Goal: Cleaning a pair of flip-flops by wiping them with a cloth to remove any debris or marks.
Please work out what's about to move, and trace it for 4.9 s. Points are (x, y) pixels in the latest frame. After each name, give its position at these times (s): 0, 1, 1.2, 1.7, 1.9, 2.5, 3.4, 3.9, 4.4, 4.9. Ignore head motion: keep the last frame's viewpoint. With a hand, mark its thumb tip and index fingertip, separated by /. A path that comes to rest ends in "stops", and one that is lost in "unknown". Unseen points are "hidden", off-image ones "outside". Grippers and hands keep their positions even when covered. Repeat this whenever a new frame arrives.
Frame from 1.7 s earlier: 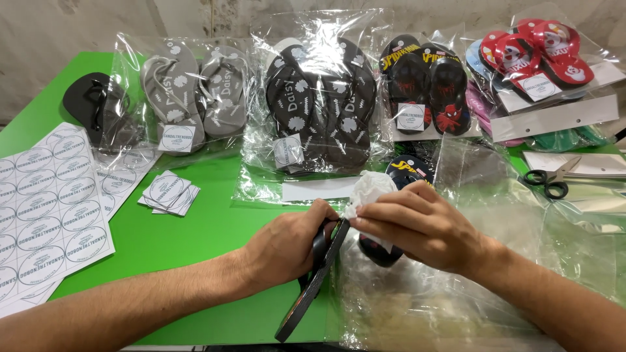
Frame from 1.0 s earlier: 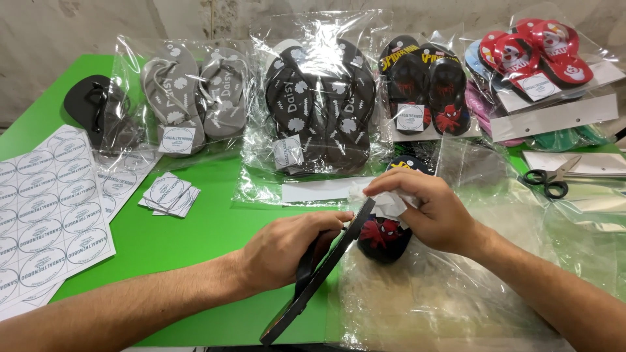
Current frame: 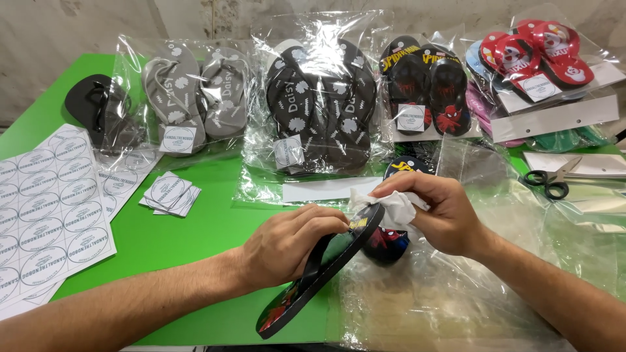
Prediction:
black Spider-Man flip-flop: (323, 271) (327, 279) (353, 267) (352, 249) (336, 246) (324, 240) (320, 236) (320, 239) (324, 235) (337, 243)
crumpled white cloth: (393, 207) (391, 216) (397, 200) (400, 184) (398, 187) (382, 188) (385, 177) (378, 197) stops
left hand: (328, 238)/(342, 227) (329, 248)/(329, 244) (323, 251)/(349, 241) (335, 231)/(344, 228) (331, 219)/(346, 224) (326, 219)/(340, 219) (328, 206)/(327, 228) (329, 218)/(338, 226) (321, 204)/(331, 228) (332, 246)/(347, 225)
right hand: (391, 206)/(378, 195) (382, 213)/(381, 199) (392, 195)/(391, 187) (392, 175)/(391, 169) (389, 179)/(384, 165) (390, 192)/(377, 178) (395, 182)/(381, 179) (392, 207)/(377, 203) (396, 221)/(374, 205) (399, 210)/(373, 197)

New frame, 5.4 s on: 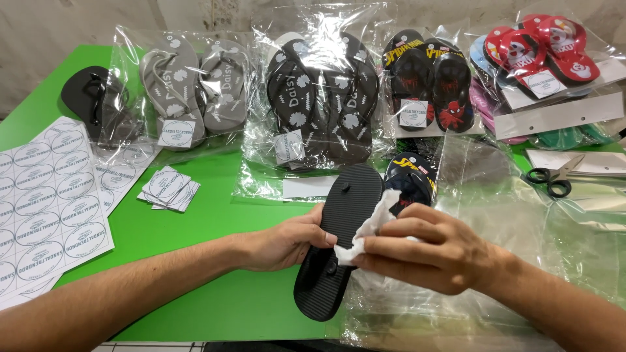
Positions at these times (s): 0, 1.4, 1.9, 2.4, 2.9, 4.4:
black Spider-Man flip-flop: (338, 241) (381, 254) (382, 284) (367, 240) (358, 205) (359, 198)
crumpled white cloth: (370, 238) (386, 178) (378, 208) (424, 183) (455, 214) (438, 182)
left hand: (332, 243)/(352, 220) (347, 256)/(323, 245) (349, 294)/(361, 204) (336, 267)/(342, 195) (330, 232)/(330, 190) (334, 221)/(327, 188)
right hand: (368, 263)/(361, 256) (405, 191)/(390, 179) (392, 212)/(367, 204) (441, 177)/(431, 169) (447, 240)/(464, 197) (435, 172)/(419, 160)

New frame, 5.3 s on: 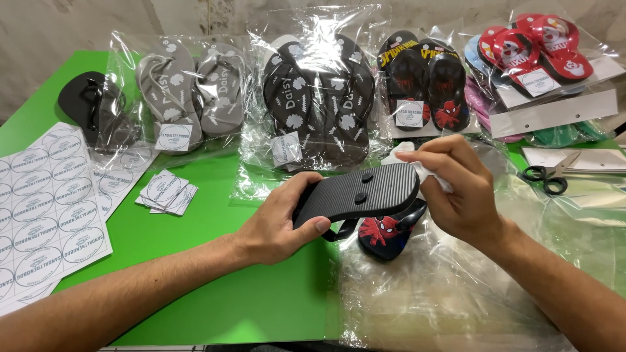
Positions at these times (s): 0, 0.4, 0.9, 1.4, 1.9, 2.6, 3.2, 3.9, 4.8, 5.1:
black Spider-Man flip-flop: (354, 195) (353, 193) (360, 213) (344, 193) (323, 208) (325, 215) (312, 204) stops
black Spider-Man flip-flop: (389, 225) (389, 225) (389, 225) (389, 225) (397, 207) (436, 152) (381, 222) (326, 221) (328, 234) (327, 225)
crumpled white cloth: (420, 169) (424, 180) (400, 183) (428, 172) (420, 169) (509, 142) (460, 185) (415, 184) (426, 172) (417, 170)
left hand: (328, 222)/(326, 185) (327, 220)/(320, 181) (341, 245)/(320, 174) (308, 192)/(308, 190) (281, 208)/(290, 205) (278, 229)/(281, 222) (340, 261)/(355, 205) (313, 248)/(335, 227) (297, 263)/(337, 239) (297, 248)/(346, 244)
right hand: (427, 165)/(405, 153) (428, 176)/(417, 164) (405, 184)/(385, 176) (441, 147)/(423, 164) (405, 188)/(420, 164) (473, 138)/(493, 142) (409, 192)/(441, 187) (384, 198)/(386, 179) (402, 184)/(413, 186) (399, 186)/(416, 181)

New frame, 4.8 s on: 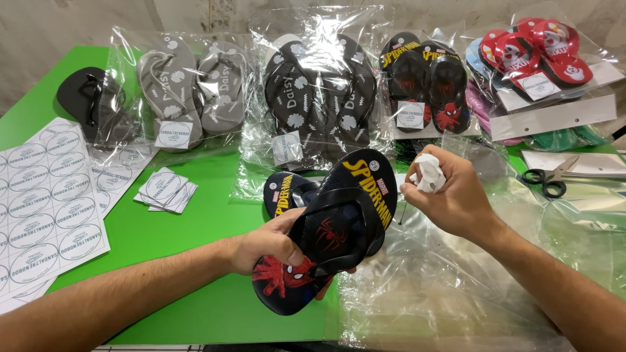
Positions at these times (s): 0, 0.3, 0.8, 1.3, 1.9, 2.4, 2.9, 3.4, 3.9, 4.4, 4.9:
black Spider-Man flip-flop: (330, 233) (330, 224) (334, 231) (349, 244) (351, 244) (354, 242) (354, 240) (357, 236) (358, 237) (351, 230) (353, 233)
crumpled white cloth: (427, 173) (419, 171) (442, 172) (411, 205) (375, 242) (377, 245) (372, 242) (351, 260) (362, 263) (395, 205) (396, 208)
left hand: (298, 262)/(338, 239) (299, 247)/(347, 244) (312, 252)/(337, 267) (340, 277)/(350, 203) (346, 283)/(351, 205) (337, 320)/(347, 198) (340, 311)/(346, 195) (342, 315)/(345, 196) (340, 313)/(347, 195) (338, 292)/(348, 195) (336, 293)/(352, 199)
right hand: (403, 185)/(414, 186) (400, 186)/(417, 181) (436, 171)/(453, 155) (426, 192)/(410, 184) (391, 252)/(368, 240) (392, 269)/(369, 246) (385, 263)/(369, 249) (374, 298)/(349, 293) (384, 298)/(357, 293) (404, 208)/(395, 201) (409, 214)/(388, 209)

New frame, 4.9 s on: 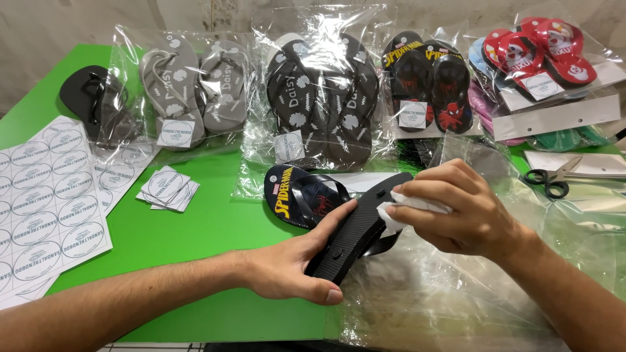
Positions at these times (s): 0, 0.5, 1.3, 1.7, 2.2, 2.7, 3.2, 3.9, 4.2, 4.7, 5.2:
black Spider-Man flip-flop: (356, 235) (356, 233) (355, 235) (356, 231) (359, 241) (350, 244) (349, 243) (342, 244) (339, 239) (343, 236) (348, 235)
crumpled white cloth: (400, 210) (415, 181) (413, 185) (428, 172) (423, 181) (409, 184) (427, 191) (413, 190) (432, 195) (410, 196) (404, 186)
left hand: (340, 295)/(355, 200) (337, 294)/(357, 204) (335, 287)/(360, 206) (329, 290)/(358, 207) (320, 323)/(363, 209) (332, 279)/(363, 223) (338, 271)/(361, 227) (327, 266)/(360, 232) (317, 265)/(368, 232) (326, 255)/(360, 277) (329, 237)/(356, 256)
right hand: (413, 216)/(392, 211) (430, 175)/(415, 176) (405, 202)/(399, 189) (413, 179)/(405, 165) (406, 190)/(394, 179) (410, 193)/(397, 177) (431, 206)/(429, 190) (418, 199)/(414, 188) (404, 197)/(402, 185) (401, 198)/(396, 193) (403, 190)/(399, 191)

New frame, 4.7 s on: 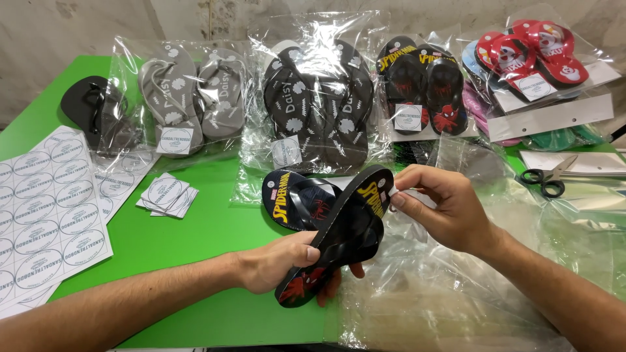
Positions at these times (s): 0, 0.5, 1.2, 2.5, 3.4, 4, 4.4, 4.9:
crumpled white cloth: (404, 197) (399, 186) (405, 186) (378, 225) (368, 232) (377, 222) (362, 232) (370, 216)
left hand: (321, 256)/(356, 277) (325, 238)/(353, 256) (344, 251)/(337, 237) (343, 234)/(347, 236) (336, 234)/(344, 234) (337, 228)/(347, 229) stops
right hand: (395, 198)/(390, 193) (397, 190)/(394, 191) (398, 186)/(397, 179) (390, 221)/(383, 228) (380, 237)/(372, 241) (389, 221)/(381, 227) (372, 235)/(366, 240) (377, 216)/(373, 218)

